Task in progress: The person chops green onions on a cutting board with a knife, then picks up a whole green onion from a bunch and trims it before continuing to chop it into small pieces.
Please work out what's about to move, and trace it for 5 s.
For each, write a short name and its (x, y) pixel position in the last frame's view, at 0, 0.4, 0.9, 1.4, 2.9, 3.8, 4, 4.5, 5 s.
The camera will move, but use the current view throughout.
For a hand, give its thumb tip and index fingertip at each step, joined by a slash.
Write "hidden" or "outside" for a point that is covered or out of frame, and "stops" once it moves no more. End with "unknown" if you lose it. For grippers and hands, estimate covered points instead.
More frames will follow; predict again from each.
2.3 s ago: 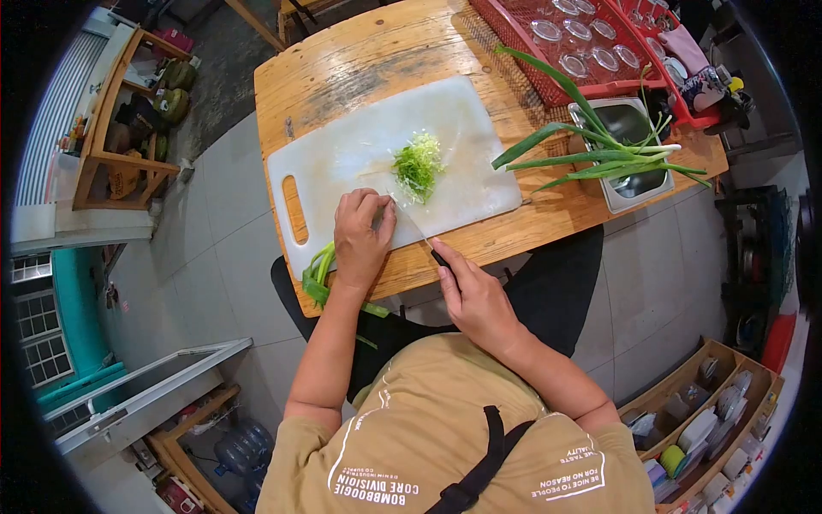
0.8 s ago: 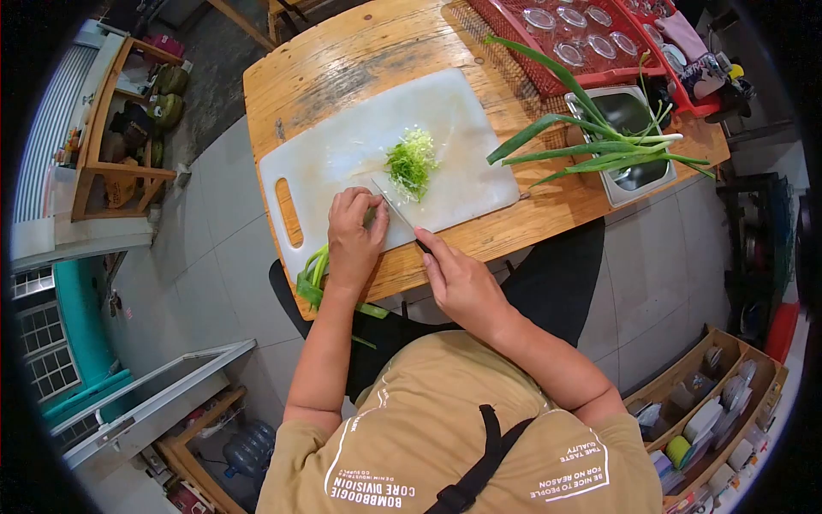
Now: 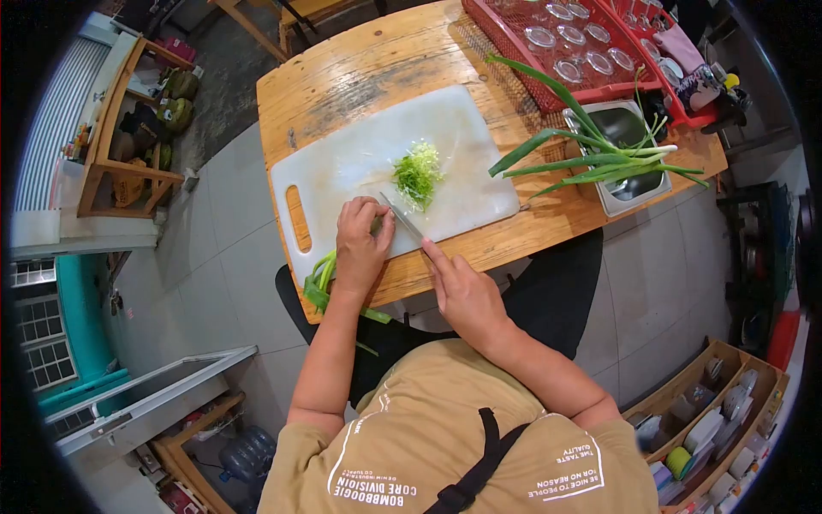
right hand: (433, 274)/(426, 234) (438, 276)/(433, 242) (438, 281)/(432, 249) (433, 279)/(429, 243) (433, 278)/(429, 243) (426, 274)/(422, 238) (426, 272)/(421, 235) (431, 273)/(427, 238) (435, 269)/(430, 237)

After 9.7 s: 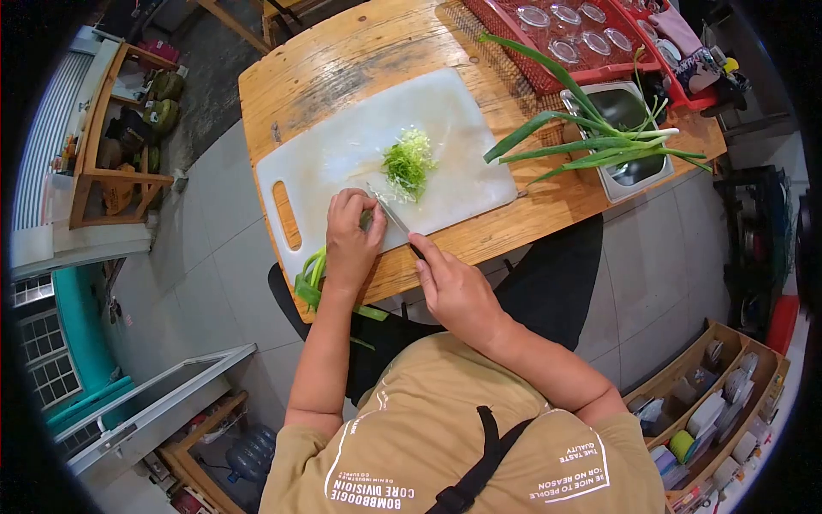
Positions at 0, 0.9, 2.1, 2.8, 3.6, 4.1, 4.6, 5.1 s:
black-handled kitchen knife: (401, 226) (414, 237) (420, 236) (426, 237) (422, 237) stops
right hand: (419, 264)/(414, 228) (433, 271)/(427, 239) (436, 266)/(432, 239) (446, 276)/(438, 242) (440, 270)/(435, 235) stops

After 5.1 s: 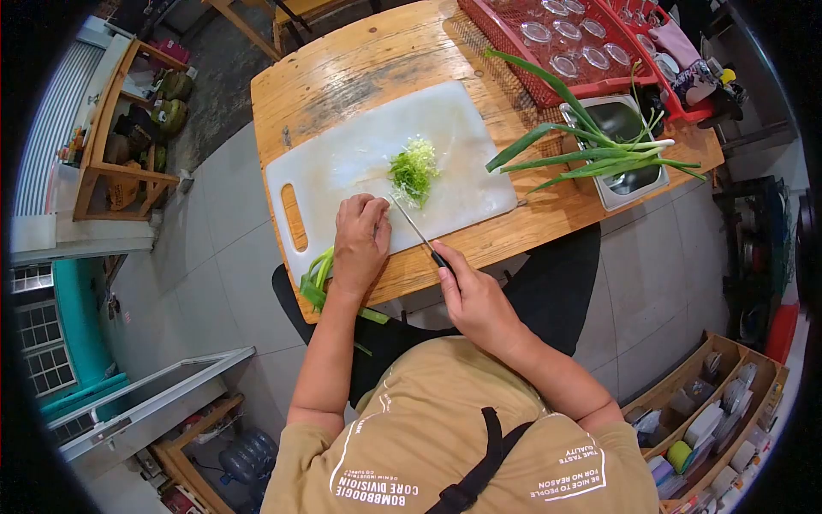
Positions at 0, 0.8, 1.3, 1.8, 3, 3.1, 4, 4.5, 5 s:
black-handled kitchen knife: (423, 238) (416, 234) (419, 237) (413, 239) (403, 226) (407, 232) (414, 242) (415, 242) (408, 236)
right hand: (441, 269)/(436, 240) (430, 264)/(428, 232) (436, 269)/(432, 237) (428, 274)/(424, 240) (420, 268)/(415, 233) (423, 275)/(419, 234) (432, 280)/(428, 244) (435, 281)/(429, 249) (426, 273)/(422, 238)

